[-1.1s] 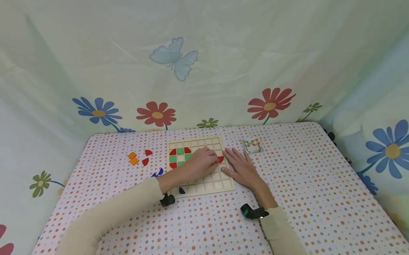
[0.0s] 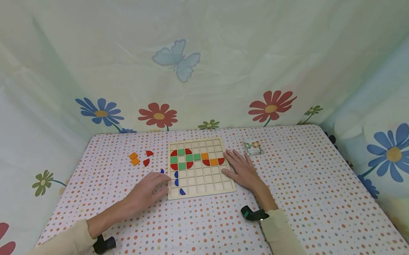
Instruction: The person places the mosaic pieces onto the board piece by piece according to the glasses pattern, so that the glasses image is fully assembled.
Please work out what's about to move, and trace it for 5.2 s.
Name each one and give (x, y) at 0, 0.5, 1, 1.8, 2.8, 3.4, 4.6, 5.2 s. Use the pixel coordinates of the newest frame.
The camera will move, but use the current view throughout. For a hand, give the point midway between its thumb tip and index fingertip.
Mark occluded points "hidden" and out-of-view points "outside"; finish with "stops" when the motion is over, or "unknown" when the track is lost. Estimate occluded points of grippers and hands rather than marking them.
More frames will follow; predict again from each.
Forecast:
red quarter-circle piece: (146, 162) (146, 162) (146, 162) (139, 161) (176, 151) (204, 144) (204, 150) (204, 150)
left hand: (179, 184) (157, 164) (156, 162) (155, 164) (187, 152) (215, 145) (215, 150) (190, 187)

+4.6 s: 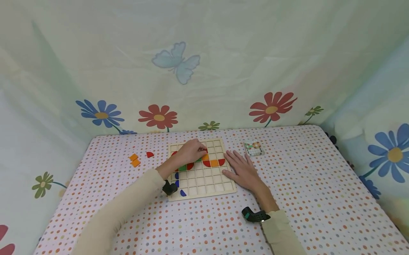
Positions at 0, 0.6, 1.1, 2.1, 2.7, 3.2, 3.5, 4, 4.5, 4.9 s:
orange square piece: (135, 163) (135, 163) (135, 163) (135, 163) (136, 165) (137, 165) (157, 156) (205, 148) (212, 149) (213, 150)
left hand: (215, 152) (191, 188) (181, 193) (146, 166) (147, 171) (147, 170) (166, 162) (214, 153) (221, 153) (221, 153)

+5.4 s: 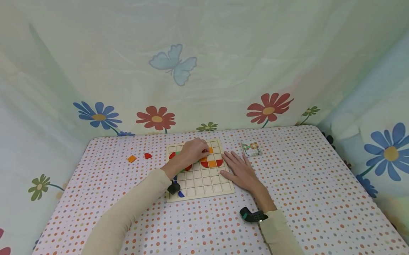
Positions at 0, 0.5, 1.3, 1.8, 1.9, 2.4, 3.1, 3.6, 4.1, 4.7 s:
red quarter-circle piece: (148, 156) (148, 156) (148, 156) (147, 156) (148, 156) (147, 156) (173, 147) (214, 148) (216, 150) (217, 150)
left hand: (218, 154) (216, 153) (164, 156) (158, 157) (158, 157) (158, 157) (183, 150) (223, 151) stops

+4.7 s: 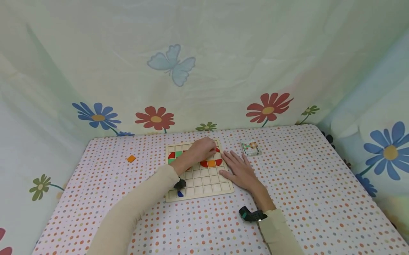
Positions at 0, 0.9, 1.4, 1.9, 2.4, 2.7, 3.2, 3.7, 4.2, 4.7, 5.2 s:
orange square piece: (131, 159) (131, 159) (131, 159) (131, 159) (131, 159) (130, 159) (130, 160) (131, 160) (140, 152) (209, 150) (217, 153)
left hand: (224, 153) (221, 159) (160, 159) (142, 157) (142, 161) (140, 161) (140, 161) (142, 162) (154, 154) (220, 153) (228, 157)

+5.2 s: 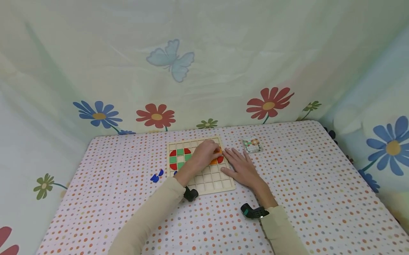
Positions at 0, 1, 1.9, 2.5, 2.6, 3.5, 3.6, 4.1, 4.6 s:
blue half-circle piece: (153, 177) (153, 177) (153, 177) (153, 177) (154, 177) (155, 177) (155, 177) (164, 174) (215, 165)
left hand: (230, 154) (232, 156) (169, 181) (162, 182) (162, 183) (164, 182) (165, 182) (177, 176) (225, 169)

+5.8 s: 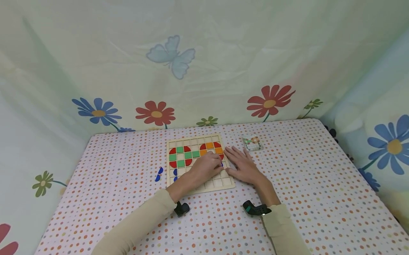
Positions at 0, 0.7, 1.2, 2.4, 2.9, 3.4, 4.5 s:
blue half-circle piece: (157, 178) (157, 178) (157, 178) (157, 181) (157, 181) (181, 173) (224, 174)
left hand: (231, 168) (221, 173) (175, 178) (168, 181) (168, 181) (193, 176) (236, 176)

